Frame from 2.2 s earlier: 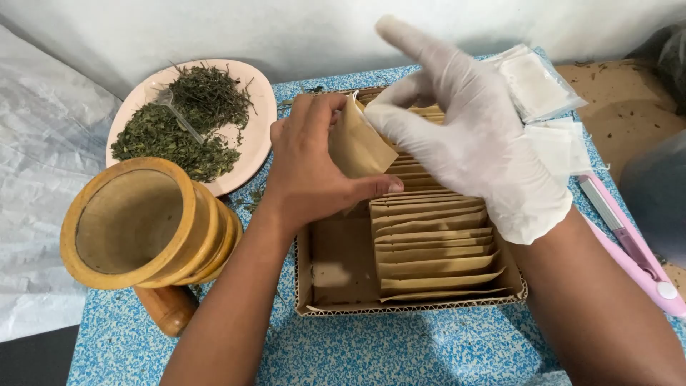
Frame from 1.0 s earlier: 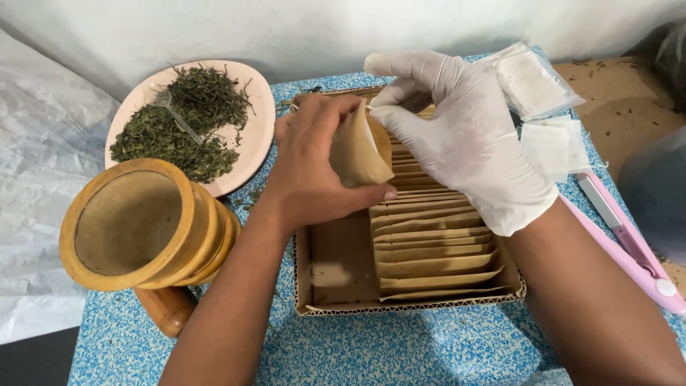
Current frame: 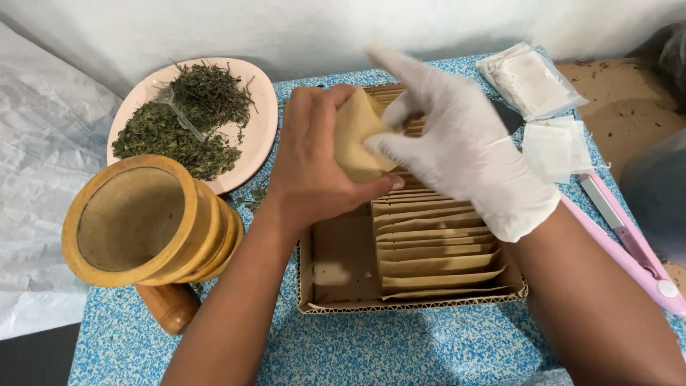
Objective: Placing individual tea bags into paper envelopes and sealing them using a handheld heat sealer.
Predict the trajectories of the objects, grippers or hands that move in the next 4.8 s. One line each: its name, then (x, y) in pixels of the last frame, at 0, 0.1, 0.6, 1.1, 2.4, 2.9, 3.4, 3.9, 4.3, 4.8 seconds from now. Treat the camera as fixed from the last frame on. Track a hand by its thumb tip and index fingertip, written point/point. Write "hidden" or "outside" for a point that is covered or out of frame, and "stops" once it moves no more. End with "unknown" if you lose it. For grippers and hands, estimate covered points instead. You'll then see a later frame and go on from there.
brown paper envelope: (361, 136) (367, 120) (373, 122) (370, 123) (363, 123) stops
left hand: (404, 183)/(354, 95) (403, 182)/(347, 82) (389, 167)/(358, 90) (399, 172)/(347, 91) (398, 173)/(343, 95) (397, 173)/(340, 96) (395, 171)/(339, 95) (395, 172)/(340, 97) (400, 173)/(343, 93) (396, 171)/(337, 93)
right hand: (375, 144)/(374, 47) (387, 117)/(401, 23) (384, 139)/(406, 8) (389, 141)/(384, 33) (385, 115)/(398, 1) (388, 109)/(401, 11) (389, 102)/(397, 5) (393, 103)/outside (388, 133)/(385, 33) (395, 94)/outside

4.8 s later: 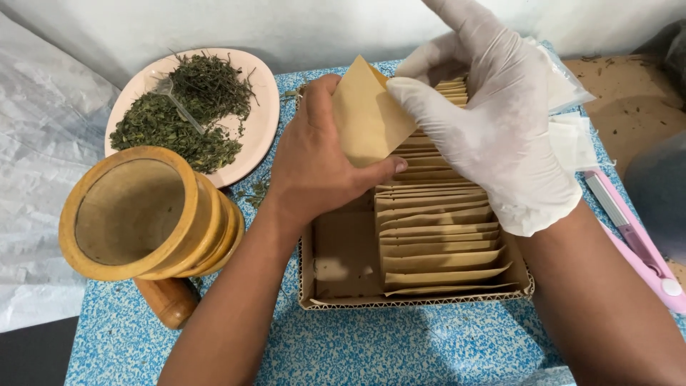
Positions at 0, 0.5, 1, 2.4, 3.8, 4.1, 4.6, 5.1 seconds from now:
brown paper envelope: (369, 114) (372, 112) (410, 151) (483, 225) (483, 225) (483, 225) (459, 194) (457, 180)
pink handheld heat sealer: (637, 247) (637, 247) (637, 247) outside outside (545, 126) (496, 112) (499, 132)
left hand: (401, 165)/(341, 84) (381, 133)/(337, 85) (397, 148)/(395, 125) (659, 223)/(601, 127) (540, 166)/(526, 104) (449, 190)/(389, 139) (404, 147)/(385, 127) (427, 134)/(402, 98)
right hand: (403, 85)/outside (405, 84)/(422, 10) (428, 108)/(442, 4) (602, 203)/(611, 154) (611, 178)/(621, 114) (500, 163)/(491, 84) (482, 132)/(485, 77) (487, 152)/(480, 107)

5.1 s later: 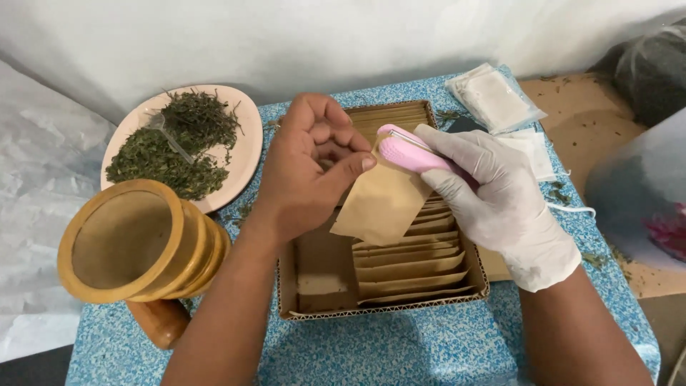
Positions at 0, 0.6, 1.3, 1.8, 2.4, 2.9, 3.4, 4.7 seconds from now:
brown paper envelope: (384, 196) (379, 190) (342, 181) (328, 157) (328, 162) (323, 147) (323, 147) (320, 160)
pink handheld heat sealer: (418, 155) (418, 158) (368, 141) (342, 119) (342, 128) (342, 123) (340, 129) (334, 137)
left hand: (372, 157)/(346, 128) (387, 180)/(397, 160) (378, 164)/(378, 149) (353, 138)/(350, 135) (357, 153)/(349, 132) (366, 161)/(322, 135) (366, 162)/(324, 132) (337, 143)/(327, 108)
right hand: (427, 170)/(418, 132) (430, 175)/(421, 137) (383, 155)/(360, 123) (357, 128)/(327, 107) (361, 137)/(349, 120) (364, 133)/(348, 117) (360, 137)/(344, 118) (347, 150)/(339, 113)

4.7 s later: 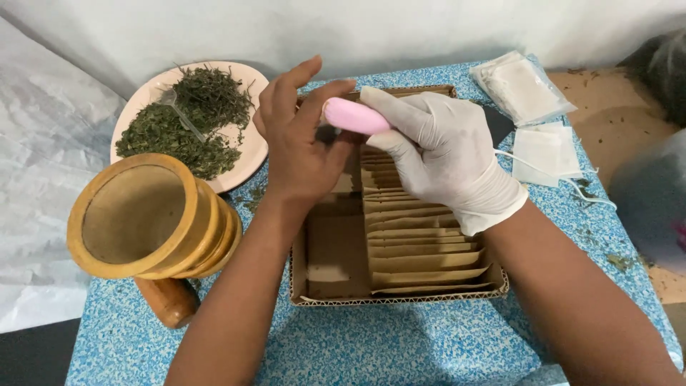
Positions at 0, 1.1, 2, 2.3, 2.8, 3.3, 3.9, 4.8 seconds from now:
brown paper envelope: (345, 139) (353, 99) (359, 105) (361, 108) (361, 114) hidden hidden (355, 127)
pink handheld heat sealer: (359, 117) (355, 136) (359, 131) (357, 131) (358, 132) (358, 132) (369, 115) (371, 110)
left hand: (360, 124)/(351, 86) (342, 125)/(349, 108) (354, 129)/(361, 116) (349, 136)/(360, 113) (351, 141)/(363, 110) (348, 147)/(358, 114) (361, 122)/(354, 104) (367, 126)/(344, 95)
right hand: (372, 131)/(366, 91) (358, 149)/(359, 116) (371, 136)/(364, 117) (370, 135)/(362, 117) (370, 136)/(365, 125) (370, 136)/(367, 121) (373, 122)/(370, 103) (377, 112)/(371, 97)

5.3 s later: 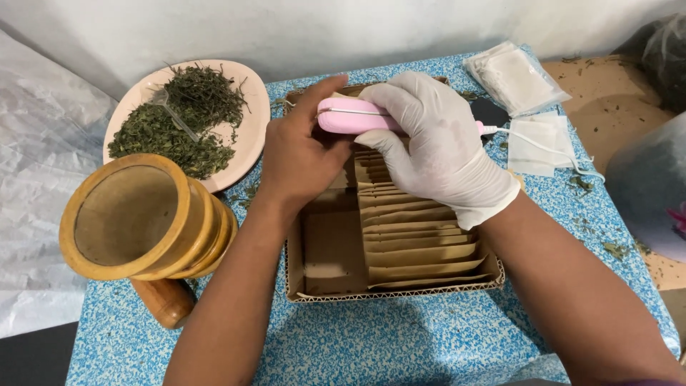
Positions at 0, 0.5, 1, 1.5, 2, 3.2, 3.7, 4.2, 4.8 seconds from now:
brown paper envelope: (339, 107) (331, 92) (330, 100) (325, 136) (328, 142) (361, 128) (393, 163) (399, 196) (376, 184)
pink handheld heat sealer: (362, 116) (353, 118) (353, 118) (359, 111) (361, 114) (401, 79) (429, 87) (466, 92) (623, 163)
left hand: (349, 136)/(345, 80) (347, 139)/(351, 105) (355, 138)/(350, 106) (353, 133)/(339, 105) (346, 130)/(342, 104) (359, 140)/(338, 139) (399, 177)/(399, 146) (400, 194)/(359, 176) (579, 214)/(570, 124)
right hand: (359, 128)/(364, 97) (360, 128)/(355, 99) (369, 121)/(360, 112) (366, 126)/(366, 95) (363, 131)/(366, 91) (390, 94)/(388, 69) (413, 95)/(387, 92) (435, 111)/(432, 89) (547, 174)/(562, 134)

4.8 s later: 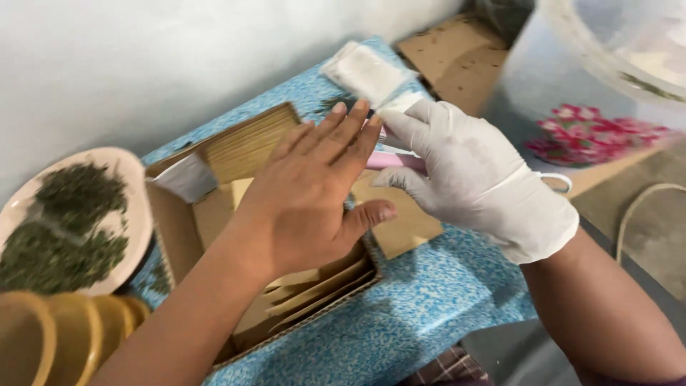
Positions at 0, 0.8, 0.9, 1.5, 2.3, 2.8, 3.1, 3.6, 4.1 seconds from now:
brown paper envelope: (263, 231) (263, 231) (263, 231) (263, 231) (290, 226) (299, 222) (271, 186) (275, 160) (270, 164)
pink handheld heat sealer: (397, 155) (479, 188) (476, 188) (474, 187) (488, 215) stops
left hand: (394, 206)/(375, 121) (482, 245)/(470, 161) (478, 245)/(468, 165) (468, 241)/(461, 156) (267, 241)/(218, 192) (252, 253)/(231, 195) (203, 200)/(188, 165) (237, 200)/(213, 159) (222, 201)/(214, 175)
right hand: (383, 168)/(381, 128) (456, 200)/(477, 171) (452, 205)/(477, 175) (449, 209)/(480, 163) (277, 190)/(260, 141) (256, 193)/(240, 156) (258, 160)/(253, 100) (276, 129)/(261, 96) (280, 134)/(265, 99)

